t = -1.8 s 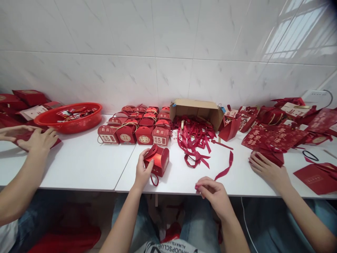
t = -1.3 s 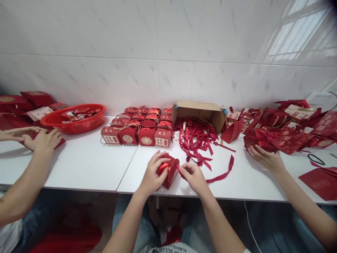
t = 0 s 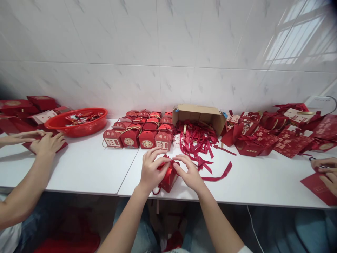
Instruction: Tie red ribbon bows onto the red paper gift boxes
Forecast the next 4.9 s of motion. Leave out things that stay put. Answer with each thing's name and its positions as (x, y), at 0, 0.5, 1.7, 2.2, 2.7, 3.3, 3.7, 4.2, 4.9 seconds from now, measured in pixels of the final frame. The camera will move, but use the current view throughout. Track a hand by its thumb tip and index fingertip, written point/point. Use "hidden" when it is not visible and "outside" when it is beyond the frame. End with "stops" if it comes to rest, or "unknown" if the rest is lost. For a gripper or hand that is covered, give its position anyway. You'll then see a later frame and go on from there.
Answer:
red satin ribbon: (206, 179) (191, 166) (164, 167) (169, 171) (166, 169) (166, 167) stops
left hand: (168, 162)/(170, 162) (158, 166)/(159, 164) (155, 168)/(158, 163) (144, 166)/(147, 169) (157, 166)/(155, 168) (143, 178)/(141, 178) (152, 178)/(155, 190) (140, 166)/(144, 163) (142, 152)/(139, 151)
right hand: (175, 163)/(175, 161) (220, 148)/(209, 153) (165, 161)/(163, 162) (189, 176)/(190, 177) (193, 170)/(183, 169) (186, 177)/(184, 176) (184, 179)/(178, 176) (191, 169)/(191, 164) (198, 153)/(202, 148)

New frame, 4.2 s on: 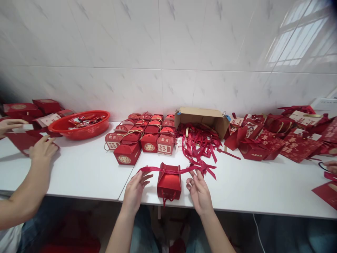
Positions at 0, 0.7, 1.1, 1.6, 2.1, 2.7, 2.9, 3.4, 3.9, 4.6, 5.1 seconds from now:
red satin ribbon: (170, 171) (169, 171) (172, 174) (172, 174) (172, 174) (175, 175) (176, 177) (178, 154) (175, 160) (175, 172) (176, 180)
left hand: (142, 171)/(146, 168) (144, 157)/(141, 155) (155, 151)/(152, 147) (158, 144)/(155, 140) (159, 139)/(158, 139) (160, 138)/(160, 140) (162, 139)/(161, 141) (183, 152)/(180, 157) (177, 153)/(176, 162) (138, 181)/(138, 174) (151, 183)/(149, 179)
right hand: (194, 175)/(195, 169) (202, 158)/(206, 153) (198, 147)/(202, 144) (197, 139)/(199, 138) (194, 136)/(196, 135) (196, 136)/(197, 134) (199, 136)/(201, 136) (182, 155)/(178, 150) (186, 156)/(175, 159) (217, 172)/(214, 172) (206, 177)/(204, 171)

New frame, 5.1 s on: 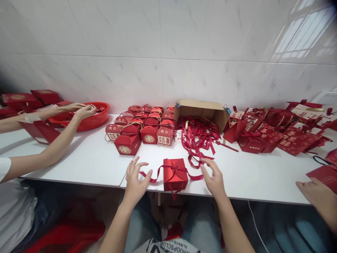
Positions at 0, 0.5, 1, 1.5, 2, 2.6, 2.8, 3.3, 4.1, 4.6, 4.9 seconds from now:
red satin ribbon: (174, 169) (175, 168) (175, 169) (180, 166) (176, 167) (176, 167) (175, 166) (174, 168) (174, 164) (174, 167) (174, 167)
left hand: (149, 171)/(148, 167) (169, 169)/(163, 167) (164, 166)/(156, 172) (178, 167)/(178, 160) (171, 171)/(175, 159) (171, 164)/(174, 163) (171, 166)/(173, 162) (162, 166)/(159, 167) (171, 150)/(172, 146) (171, 167)/(172, 166) (173, 170)/(172, 169)
right hand: (203, 166)/(201, 161) (185, 166)/(188, 174) (191, 166)/(194, 174) (187, 164)/(183, 162) (180, 164)/(177, 167) (180, 167)/(177, 163) (178, 167)/(174, 166) (177, 166)/(175, 165) (176, 166)/(175, 172) (177, 167)/(182, 165) (177, 167)/(178, 165)

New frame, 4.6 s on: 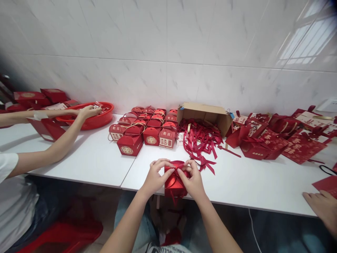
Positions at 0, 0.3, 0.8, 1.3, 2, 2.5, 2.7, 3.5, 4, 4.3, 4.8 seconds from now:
red gift box with cord handles: (176, 181) (175, 181) (175, 182) (174, 185) stops
red satin ribbon: (176, 169) (175, 169) (174, 170) (175, 171) (176, 176) (176, 175) (174, 175) (176, 179) stops
left hand: (173, 169)/(174, 169) (174, 173)/(174, 171) (171, 170)/(174, 170) (173, 168)/(173, 164) (171, 174)/(173, 176) (173, 175)/(175, 177) (172, 175)/(173, 175) (172, 178)/(172, 176) (175, 180)/(172, 179) (176, 178)/(171, 180) (175, 175)/(168, 181)
right hand: (179, 170)/(184, 168) (179, 170)/(180, 168) (177, 172)/(176, 173) (177, 172)/(173, 174) (182, 173)/(180, 167) (179, 173)/(176, 165) (180, 173)/(173, 172) (184, 180)/(172, 183) (183, 180)/(171, 184) (182, 180)/(171, 186) (184, 177)/(175, 183)

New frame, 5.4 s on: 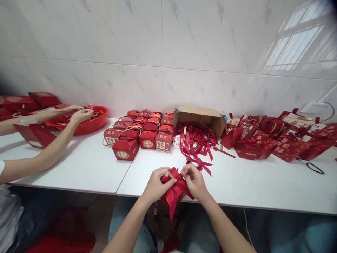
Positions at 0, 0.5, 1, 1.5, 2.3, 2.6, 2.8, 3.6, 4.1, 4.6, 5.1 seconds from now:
red gift box with cord handles: (175, 189) (175, 190) (177, 192) (176, 191) (181, 185) (195, 185) (243, 168) (297, 161) stops
red satin ribbon: (178, 182) (179, 183) (179, 184) (179, 184) (182, 180) (197, 179) (247, 161) (300, 152) stops
red gift box with gold emblem: (125, 149) (125, 149) (125, 149) (125, 149) (125, 149) (125, 149) (125, 149) (128, 146) (135, 159) (172, 181) (170, 169)
red satin ribbon: hidden hidden hidden hidden (193, 166) (193, 166) (193, 166) (193, 166) (193, 166) (193, 168) (203, 179)
left hand: (175, 179)/(171, 182) (176, 183)/(173, 181) (178, 182)/(172, 182) (178, 183)/(169, 182) (162, 178)/(166, 175) (171, 188)/(176, 177) (172, 190)/(176, 175) (145, 154)/(127, 145) (143, 165)/(131, 155) (173, 193)/(167, 175) (169, 188)/(163, 168)
right hand: (184, 172)/(185, 174) (185, 171)/(185, 171) (183, 175)/(184, 181) (184, 173)/(185, 181) (172, 205)/(194, 183) (184, 201)/(209, 186) (229, 185)/(253, 188) (245, 189)/(255, 187) (242, 189)/(249, 187) (191, 176)/(192, 173) (222, 184)/(223, 183)

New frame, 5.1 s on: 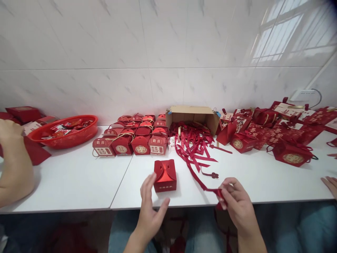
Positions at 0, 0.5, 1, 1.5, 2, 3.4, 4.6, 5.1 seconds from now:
red gift box with gold emblem: (165, 176) (165, 176) (165, 176) (165, 176) (165, 176) (167, 185) (163, 189) (160, 193)
red satin ribbon: (200, 183) (181, 224) (188, 226) (196, 201) (231, 196) (180, 183) (166, 176) (171, 213)
left hand: (165, 196)/(157, 176) (178, 221)/(171, 232) (175, 222)/(171, 236) (114, 210)/(107, 229) (151, 180)/(149, 169) (165, 175)/(168, 176) (154, 181)/(154, 176) (147, 183)/(147, 177)
right hand: (220, 186)/(220, 185) (189, 224)/(188, 222) (208, 222)/(207, 218) (257, 189)/(254, 191) (231, 185)/(236, 196) (180, 176)/(183, 182) (164, 164)/(163, 174) (156, 175)/(157, 185)

